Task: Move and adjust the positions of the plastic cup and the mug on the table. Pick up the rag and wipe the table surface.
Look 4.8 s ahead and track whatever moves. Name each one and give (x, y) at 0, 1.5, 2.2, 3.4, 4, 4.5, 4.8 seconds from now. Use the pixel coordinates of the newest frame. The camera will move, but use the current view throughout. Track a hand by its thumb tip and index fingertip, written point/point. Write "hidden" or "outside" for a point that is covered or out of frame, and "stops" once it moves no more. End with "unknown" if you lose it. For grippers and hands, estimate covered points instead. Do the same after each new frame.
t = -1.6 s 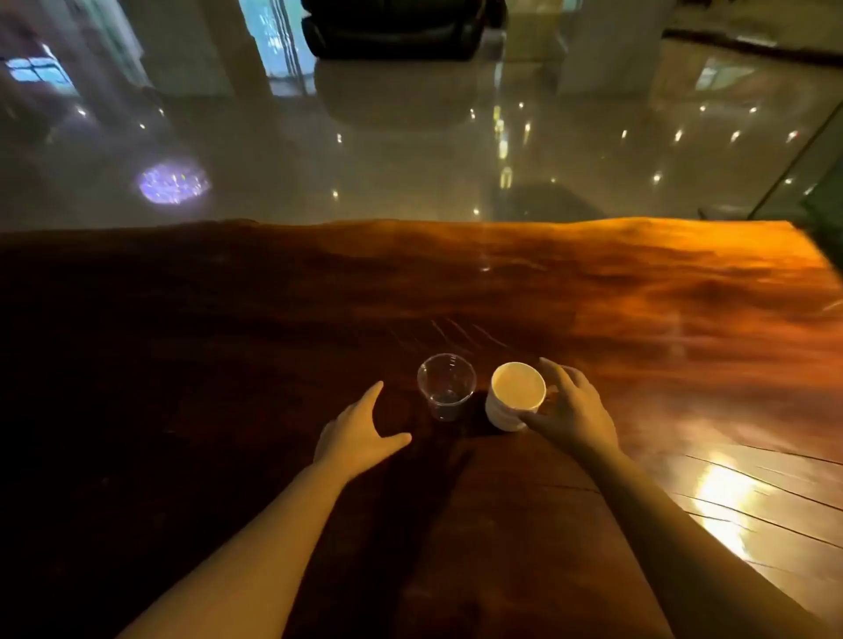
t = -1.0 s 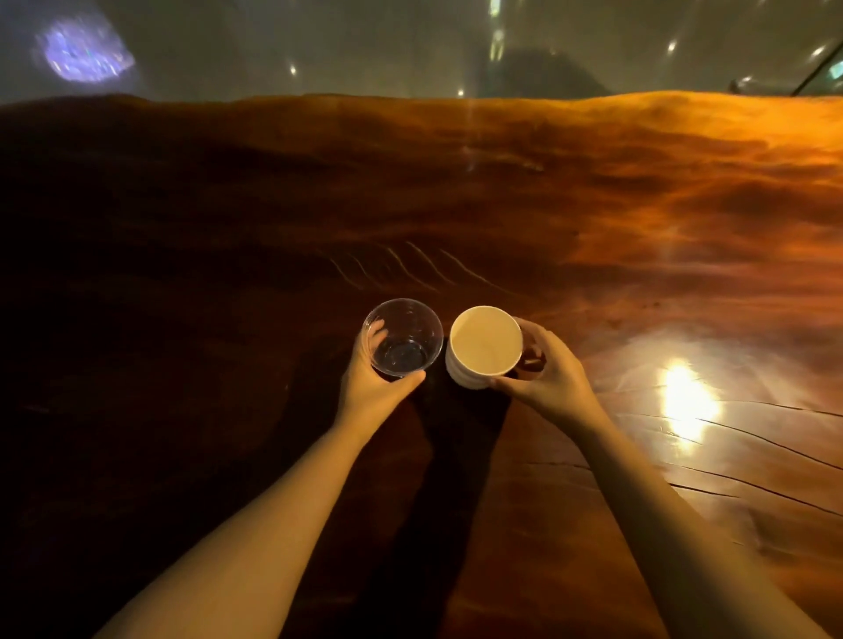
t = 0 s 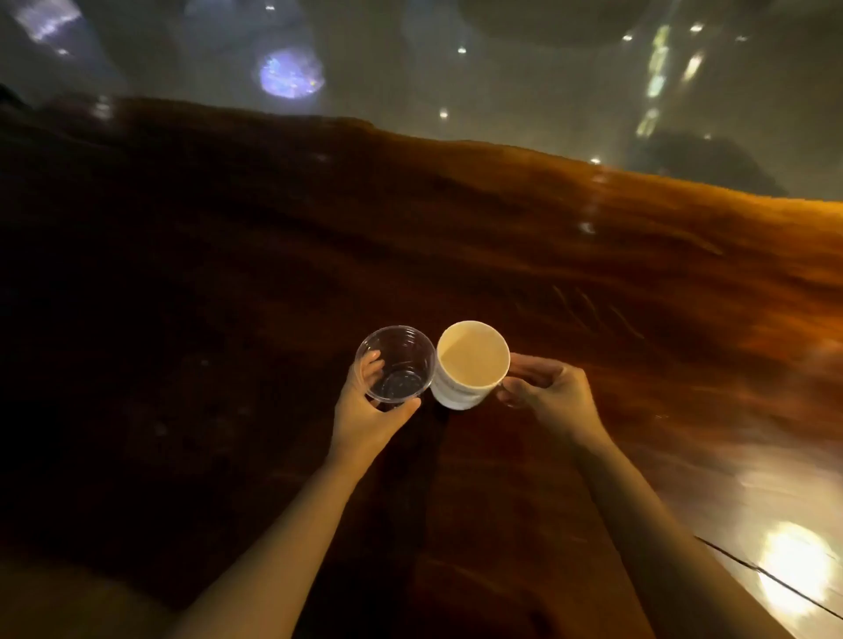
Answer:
clear plastic cup: (396, 365) (60, 500) stops
white mug with brown handle: (470, 364) (184, 435) stops
purple rag: hidden hidden outside outside (646, 520) (653, 507) (638, 509)
left hand: (418, 403)/(380, 349) (76, 537)/(1, 512) outside outside (586, 537)/(627, 478) (612, 525)/(637, 480) (464, 423)/(454, 386)
right hand: (503, 380)/(502, 358) (158, 455)/(182, 410) outside outside (638, 546)/(641, 494) (682, 540)/(678, 516) (594, 529)/(597, 471)

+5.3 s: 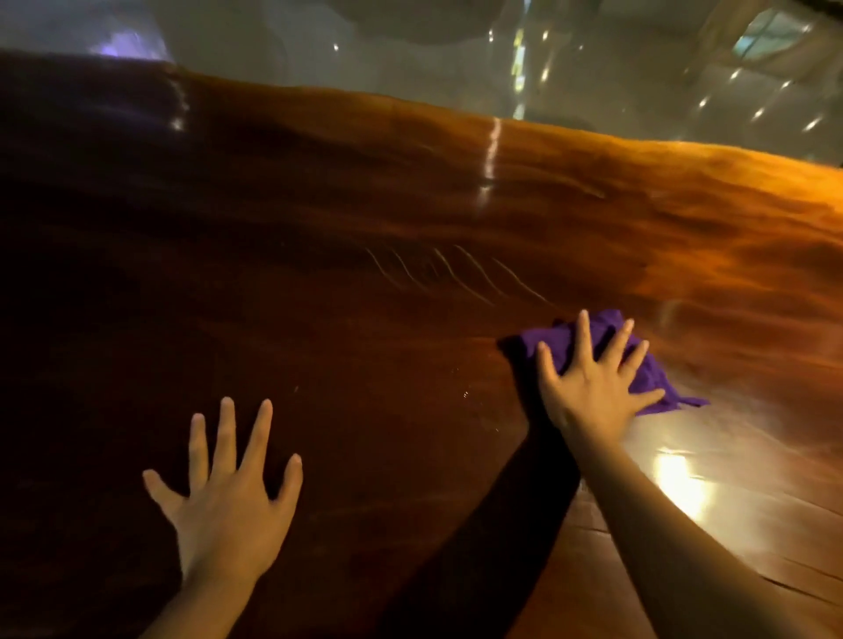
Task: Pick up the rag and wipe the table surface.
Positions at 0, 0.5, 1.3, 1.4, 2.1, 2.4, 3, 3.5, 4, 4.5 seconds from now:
purple rag: (603, 362) (486, 395) (464, 288) (433, 308) outside outside outside hidden hidden hidden
left hand: (292, 456)/(259, 403) (294, 456)/(261, 403) (294, 455)/(259, 400) (296, 454)/(261, 401) outside/(415, 563) outside/(412, 616) outside unknown
right hand: (538, 346)/(582, 316) (426, 432)/(444, 373) (404, 281)/(440, 253) (372, 319)/(402, 283) outside/(441, 561) outside/(424, 595) outside unknown

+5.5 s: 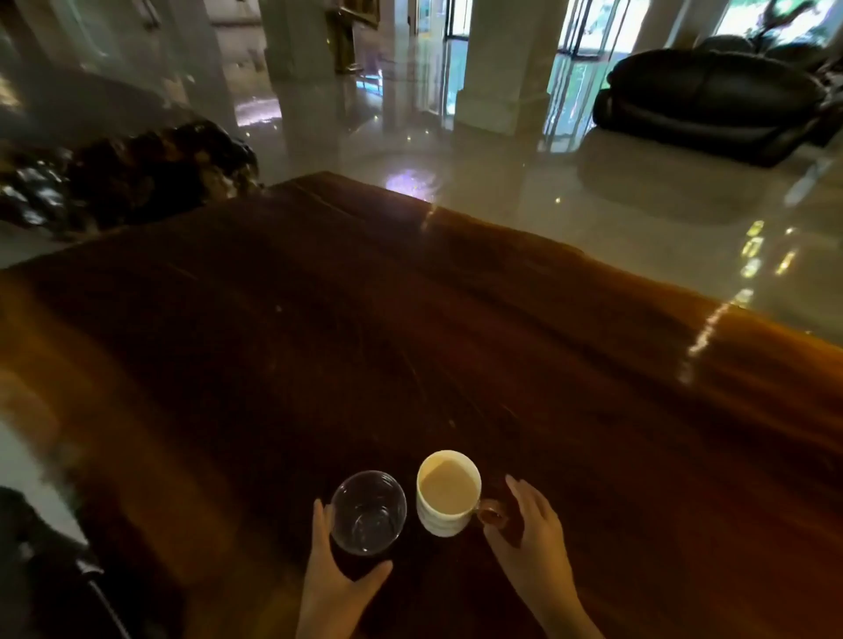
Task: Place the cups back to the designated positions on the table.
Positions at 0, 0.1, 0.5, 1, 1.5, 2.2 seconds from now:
clear plastic cup: (367, 514) (370, 513) (381, 500) (427, 487) (705, 492) outside
white mug with brown handle: (448, 493) (448, 493) (444, 491) (486, 481) (785, 528) outside
left hand: (398, 572)/(314, 496) (397, 564)/(339, 488) (404, 536)/(365, 480) (445, 528)/(411, 467) (720, 545)/(680, 469) outside
right hand: (482, 522)/(509, 472) (492, 524)/(507, 491) (491, 529)/(490, 508) (533, 516)/(532, 501) outside outside

